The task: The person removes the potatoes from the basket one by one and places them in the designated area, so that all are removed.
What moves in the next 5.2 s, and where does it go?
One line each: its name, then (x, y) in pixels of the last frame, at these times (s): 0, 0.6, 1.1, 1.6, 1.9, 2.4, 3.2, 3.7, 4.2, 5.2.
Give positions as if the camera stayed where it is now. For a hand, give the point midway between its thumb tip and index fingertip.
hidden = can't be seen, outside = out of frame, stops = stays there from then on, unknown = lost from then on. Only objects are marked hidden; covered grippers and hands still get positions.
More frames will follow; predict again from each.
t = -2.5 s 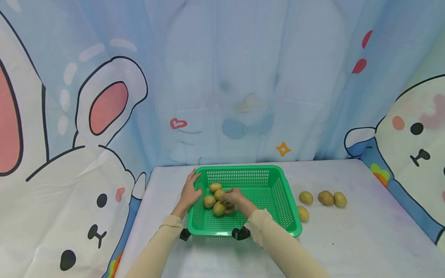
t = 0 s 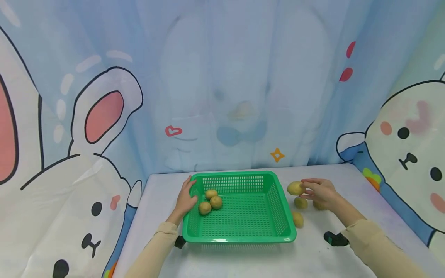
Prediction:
oval yellow potato: (296, 188) (318, 208) (317, 214) stops
round brownish potato: (216, 202) (216, 202) (216, 202) (216, 202) (216, 202) (216, 202) (216, 202) (216, 202) (216, 202) (228, 188)
right hand: (311, 181) (333, 201) (331, 206) (334, 196) (322, 185) (277, 173) (232, 190) (228, 195) (229, 194) (241, 182)

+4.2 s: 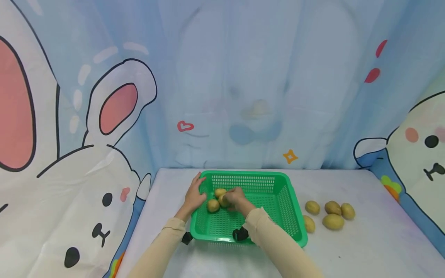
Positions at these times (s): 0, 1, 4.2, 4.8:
round brownish potato: (224, 201) (238, 187) (361, 229) (361, 229)
right hand: (238, 193) (251, 182) unknown

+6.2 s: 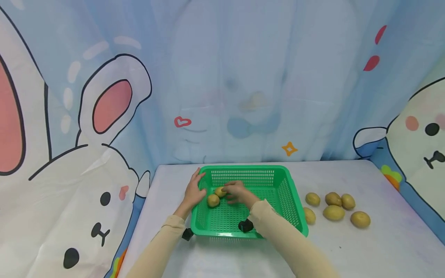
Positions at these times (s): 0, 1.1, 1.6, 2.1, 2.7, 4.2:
pale yellow potato: (220, 192) (218, 195) (232, 190) (259, 185) (297, 193) (335, 230)
right hand: (236, 186) (231, 187) (245, 183) (272, 179) (309, 188) (347, 219)

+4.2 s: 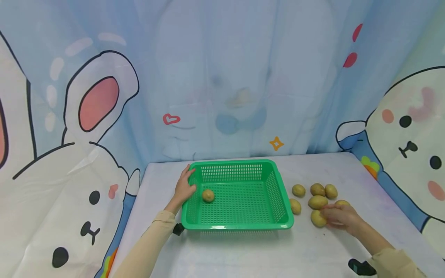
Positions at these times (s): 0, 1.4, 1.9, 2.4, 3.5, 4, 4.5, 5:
small yellow-brown potato: (208, 195) (208, 195) (208, 195) (204, 196) (244, 176) (273, 178) (309, 193) (331, 211)
right hand: (329, 208) (243, 168) (222, 179) (218, 189) (258, 172) (288, 174) (321, 187) (346, 205)

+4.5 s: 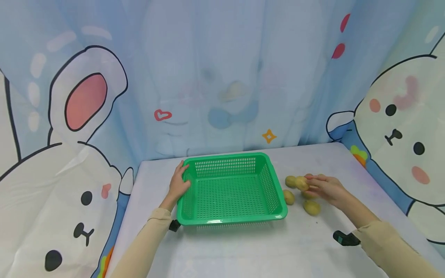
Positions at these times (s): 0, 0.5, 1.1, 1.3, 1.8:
small yellow-brown potato: (302, 184) (323, 200) (331, 208) stops
right hand: (313, 177) (337, 194) (343, 202) (344, 202) (330, 173)

